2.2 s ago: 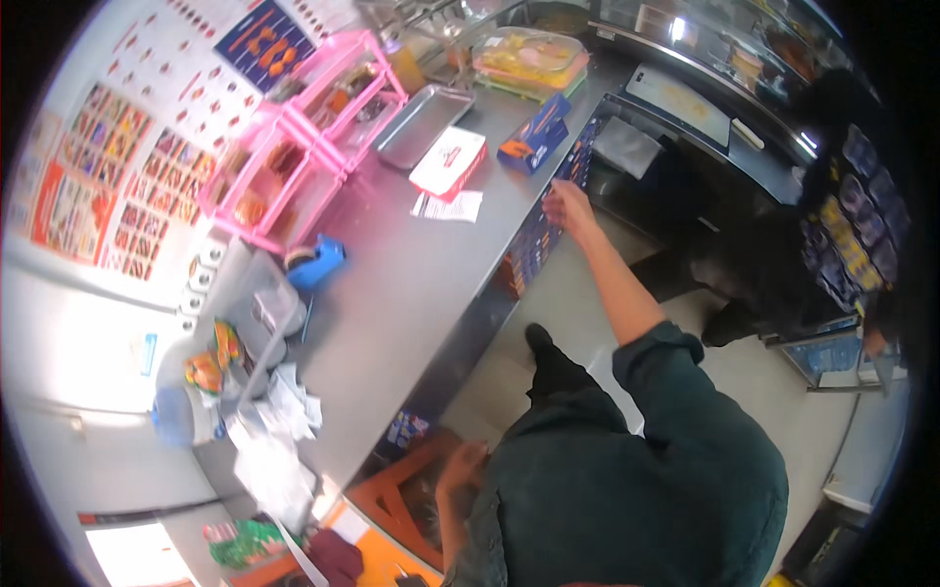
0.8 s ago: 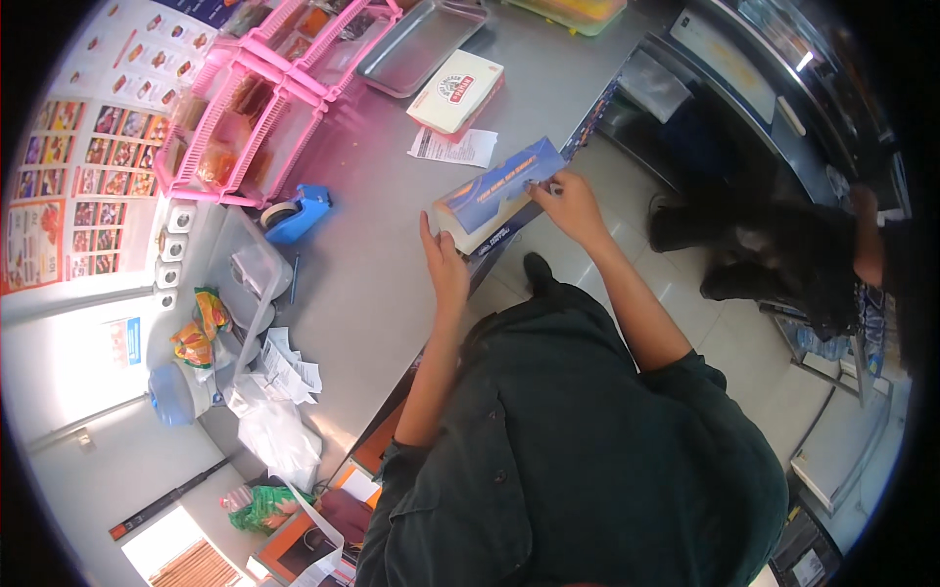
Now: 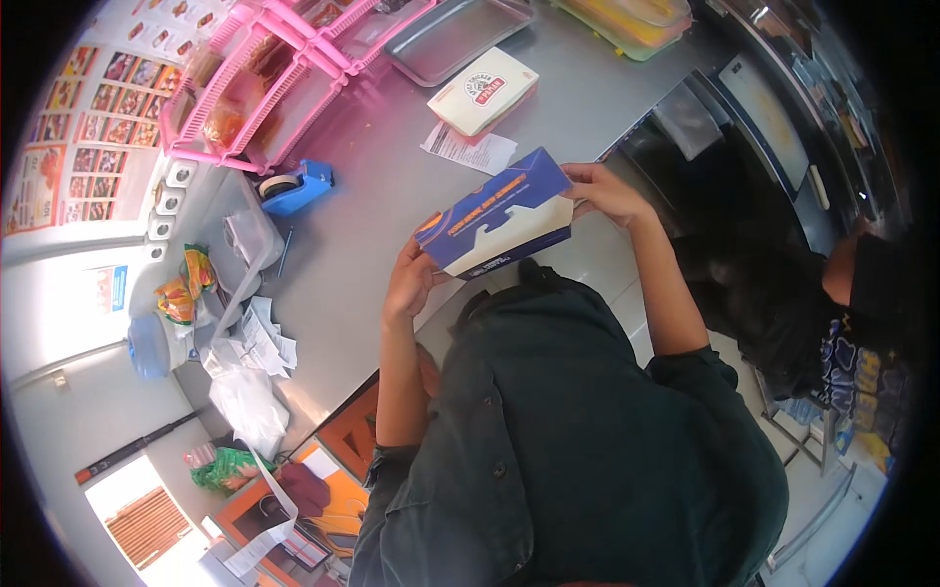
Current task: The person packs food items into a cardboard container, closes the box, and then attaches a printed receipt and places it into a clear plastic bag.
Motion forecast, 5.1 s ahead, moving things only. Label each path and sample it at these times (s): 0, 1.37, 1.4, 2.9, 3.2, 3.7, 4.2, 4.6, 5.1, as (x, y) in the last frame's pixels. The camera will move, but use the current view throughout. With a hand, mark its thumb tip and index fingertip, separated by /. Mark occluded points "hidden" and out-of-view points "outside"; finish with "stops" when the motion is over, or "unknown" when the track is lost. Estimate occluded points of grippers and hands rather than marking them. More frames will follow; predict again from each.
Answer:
blue and orange cardboard food box: (495, 216) (537, 277) (539, 275) (521, 108) (550, 87) (557, 112) (574, 123) (575, 106) (585, 102)
left hand: (437, 253)/(438, 222) (472, 257)/(487, 254) (470, 254)/(486, 251) (497, 123)/(501, 130) (516, 98)/(504, 78) (527, 107)/(517, 105) (557, 117)/(526, 93) (555, 117)/(556, 108) (573, 121)/(566, 95)
right hand: (561, 191)/(544, 175) (601, 295)/(599, 271) (603, 291)/(600, 266) (574, 76)/(572, 36) (592, 39)/(585, 33) (597, 86)/(615, 60) (601, 107)/(590, 102) (584, 78)/(571, 63) (632, 16)/(633, 18)

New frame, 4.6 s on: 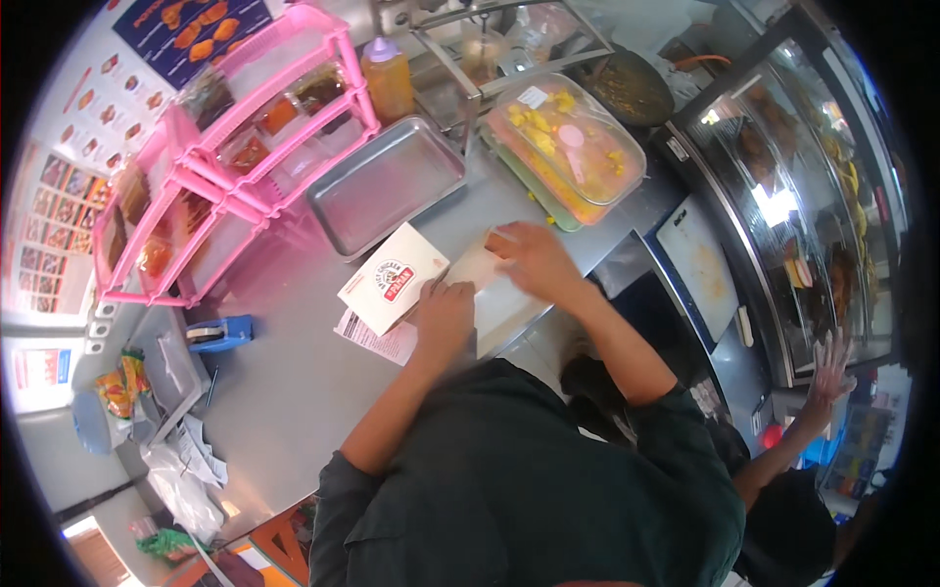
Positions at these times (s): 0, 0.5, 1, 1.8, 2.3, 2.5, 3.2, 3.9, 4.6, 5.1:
blue and orange cardboard food box: (491, 291) (501, 292) (510, 285) (509, 282) (511, 287) (511, 287) (511, 287) (511, 287) (509, 290) (494, 289)
pink plastic scoop: (573, 142) (570, 139) (567, 137) (565, 135) (544, 141) (557, 155) (580, 144) (566, 157) (605, 155) (574, 170)
portion of yellow food: hidden hidden hidden hidden hidden hidden hidden (556, 155) (598, 154) (567, 175)
left hand: (467, 302)/(470, 290) (483, 314)/(481, 285) (508, 279)/(510, 256) (517, 277)/(519, 256) (554, 255)/(567, 219) (571, 248)/(578, 195) (552, 198)/(529, 146) (559, 203)/(534, 153) (517, 275)/(520, 246) (560, 275)/(566, 241)
right hand: (504, 267)/(494, 248) (581, 163)/(582, 163) (570, 151)/(579, 149) (586, 155)/(583, 151) (580, 159)/(570, 156) (588, 171)/(577, 167) (582, 138)/(578, 140) (592, 161)/(580, 163) (622, 159)/(616, 153) (598, 177)/(588, 172)

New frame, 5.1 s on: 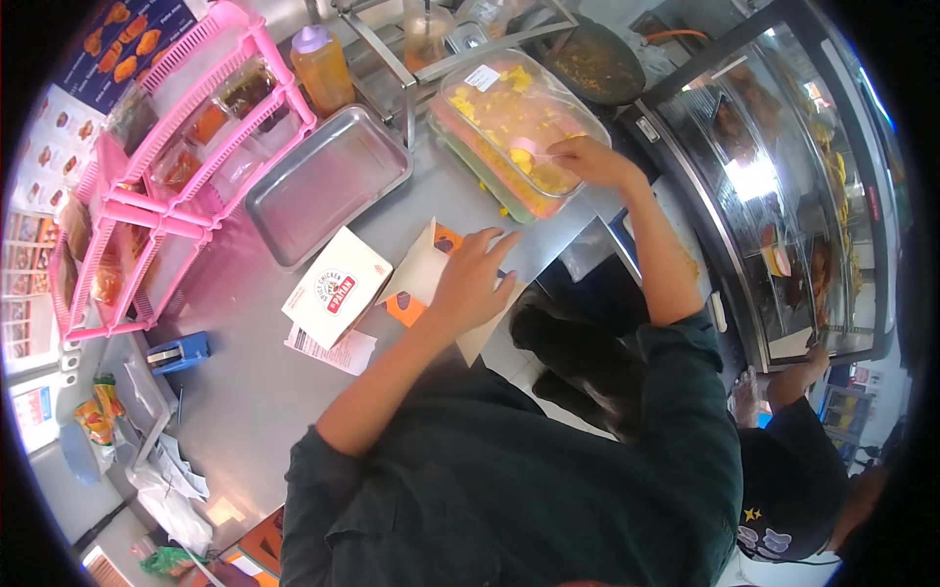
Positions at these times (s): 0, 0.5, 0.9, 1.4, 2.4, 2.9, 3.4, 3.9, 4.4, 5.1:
pink plastic scoop: (529, 153) (550, 173) (562, 164) (582, 146) (448, 323) (449, 330) (510, 242) (556, 134) (561, 154) (514, 122)
portion of yellow food: (521, 158) (540, 174) (551, 164) (574, 141) (440, 341) (436, 341) (441, 330) stops
left hand: (512, 274)/(518, 237) (554, 200)/(538, 205) (545, 172)/(531, 200) (535, 237)/(511, 247) (440, 363)/(430, 348) (441, 362)/(427, 340) (428, 364)/(410, 332) (413, 356)/(406, 334) (421, 355)/(412, 336) (425, 358)/(419, 336)
right hand: (555, 161)/(545, 155) (577, 172)/(567, 178) (586, 159)/(575, 168) (610, 159)/(607, 167) (482, 348)/(468, 332) (481, 350)/(474, 340) (528, 271)/(523, 262) (561, 157)/(560, 148) (564, 163)/(578, 164) (536, 131)/(525, 128)

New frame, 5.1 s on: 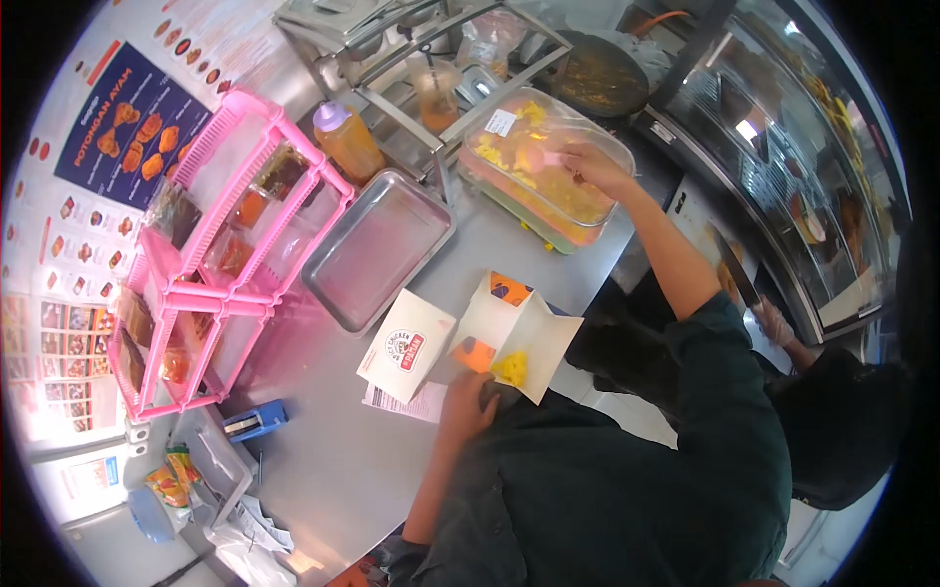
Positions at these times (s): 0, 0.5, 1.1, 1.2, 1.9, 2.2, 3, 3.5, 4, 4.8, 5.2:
pink plastic scoop: (540, 157) (538, 168) (623, 174) (603, 247) (531, 369) (524, 369) (518, 365) (518, 363) (607, 212) (546, 193) hidden
portion of yellow food: hidden (529, 165) (615, 168) (595, 238) (521, 368) (518, 367) (530, 381) (531, 377) (535, 372) (535, 372) hidden
left hand: (498, 397)/(490, 377) (498, 399)/(493, 378) (500, 396)/(495, 371) (499, 394)/(495, 371) (511, 386)/(493, 369) (520, 397)/(494, 367) (523, 396)/(493, 363) (522, 387)/(494, 360) (518, 384)/(494, 354) (443, 436)/(438, 447) (395, 496)/(390, 492)
right hand: (562, 162)/(551, 160) (568, 168)/(557, 167) (650, 187)/(648, 196) (634, 261)/(623, 263) (564, 375)/(552, 366) (562, 369)/(550, 362) (559, 374)/(541, 359) (558, 365)/(545, 354) (620, 232)/(618, 220) (476, 409)/(465, 400) (434, 480)/(429, 472)

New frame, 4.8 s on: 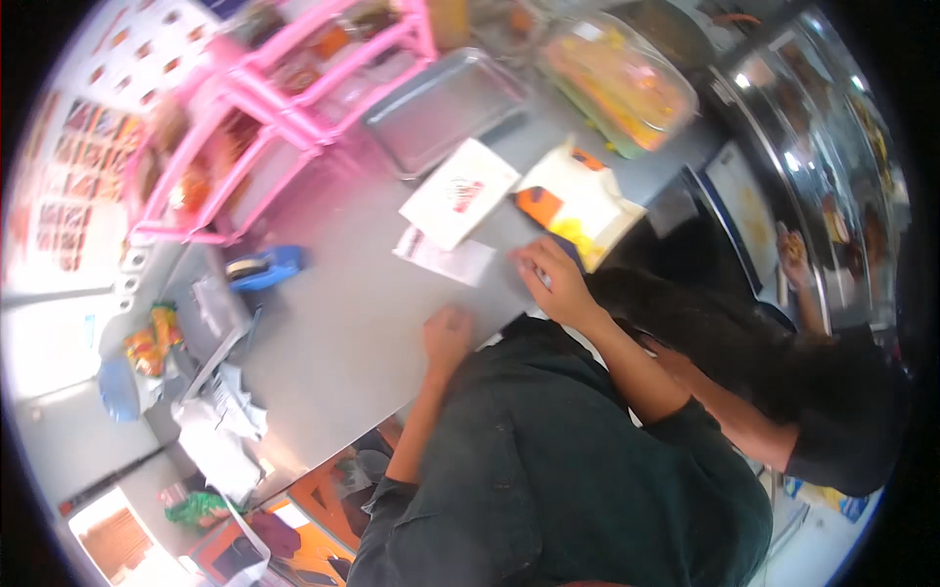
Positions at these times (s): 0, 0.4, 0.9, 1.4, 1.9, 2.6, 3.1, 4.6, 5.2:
small brown sauce packet: hidden (178, 121) (178, 121) (178, 121) (194, 107) (263, 219) (394, 351) (554, 307) (583, 286)
fried chicken pieces: hidden hidden hidden hidden hidden hidden hidden (595, 217) (606, 195)
left hand: (469, 313)/(460, 324) (398, 375)/(393, 370) (378, 442)/(387, 447) (170, 175)/(178, 159) (191, 100)/(190, 95) (241, 234)/(228, 208) (388, 361)/(371, 313) (546, 317)/(547, 307) (579, 300)/(574, 289)
right hand: (526, 269)/(517, 256) (455, 351)/(451, 342) (474, 388)/(479, 381) (540, 388)/(542, 383) (572, 424)/(571, 419) (491, 364)/(490, 354) (403, 363)/(409, 355) (577, 221)/(577, 201) (600, 205)/(607, 182)

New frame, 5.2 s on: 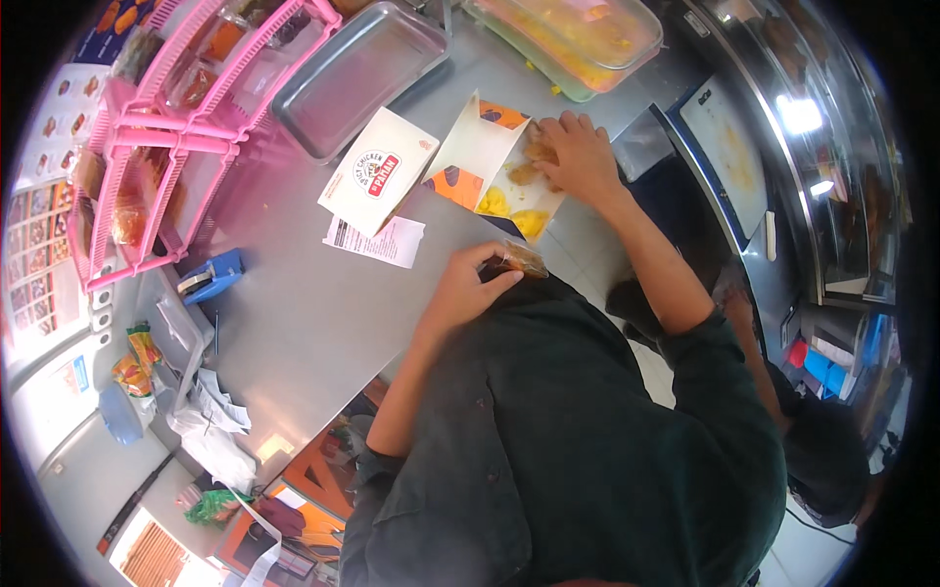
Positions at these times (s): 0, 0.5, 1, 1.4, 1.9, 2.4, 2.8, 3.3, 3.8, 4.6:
small brown sauce packet: (520, 260) (511, 262) (510, 260) (513, 264) (472, 307) (447, 325) (435, 312) (454, 293) (476, 274) (545, 237)
left hand: (518, 275)/(512, 263) (511, 277)/(505, 267) (509, 276)/(502, 265) (512, 279)/(504, 269) (467, 310)/(469, 304) (431, 318)/(431, 312) (418, 300)/(411, 288) (429, 284)/(428, 272) (433, 288)/(431, 278) (530, 199)/(531, 159)
right hand: (541, 158)/(547, 130) (526, 188)/(515, 171) (567, 160)/(569, 136) (563, 174)/(564, 149) (467, 337)/(473, 304) (442, 332)/(449, 321) (442, 316)/(446, 309) (460, 296)/(468, 289) (483, 279)/(488, 277) (549, 243)/(547, 232)

